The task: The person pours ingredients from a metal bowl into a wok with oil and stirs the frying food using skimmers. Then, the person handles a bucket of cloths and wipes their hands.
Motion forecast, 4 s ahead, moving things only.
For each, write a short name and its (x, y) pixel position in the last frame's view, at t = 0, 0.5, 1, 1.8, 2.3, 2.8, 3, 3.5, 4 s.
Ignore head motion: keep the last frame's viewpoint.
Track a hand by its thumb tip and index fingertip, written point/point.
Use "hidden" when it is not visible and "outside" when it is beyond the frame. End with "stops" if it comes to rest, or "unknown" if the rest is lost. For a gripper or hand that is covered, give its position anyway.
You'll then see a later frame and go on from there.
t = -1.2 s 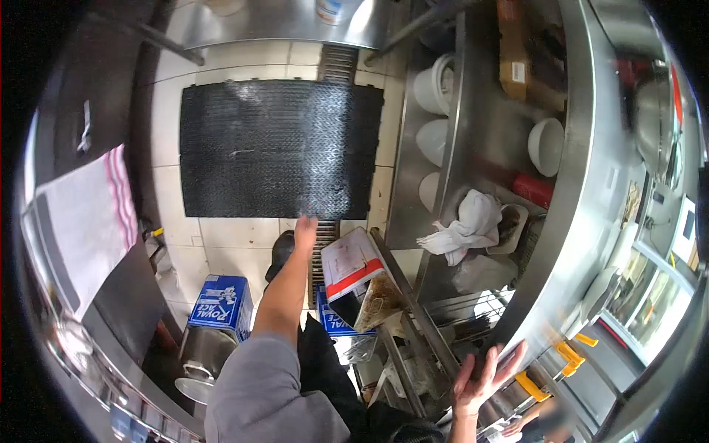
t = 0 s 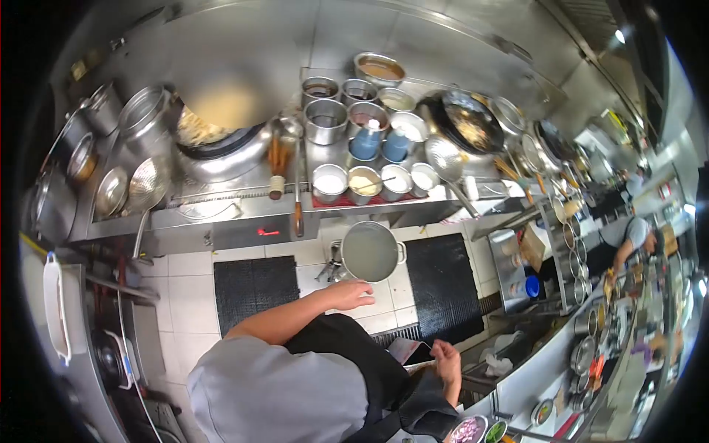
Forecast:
left hand: (372, 301)/(368, 294) (362, 268)/(359, 261) (362, 269)/(360, 263) (211, 208)/(204, 192) (239, 209)/(255, 187) (410, 235)/(405, 219) (346, 273)/(354, 261) (226, 298)/(227, 301) (197, 286)/(196, 285)
right hand: (435, 348)/(435, 345) (419, 327)/(419, 324) (439, 295)/(438, 293) (312, 269)/(315, 267) (319, 316)/(322, 314) (380, 336)/(383, 333) (389, 333)/(390, 330) (377, 325)/(377, 323) (319, 271)/(322, 272)

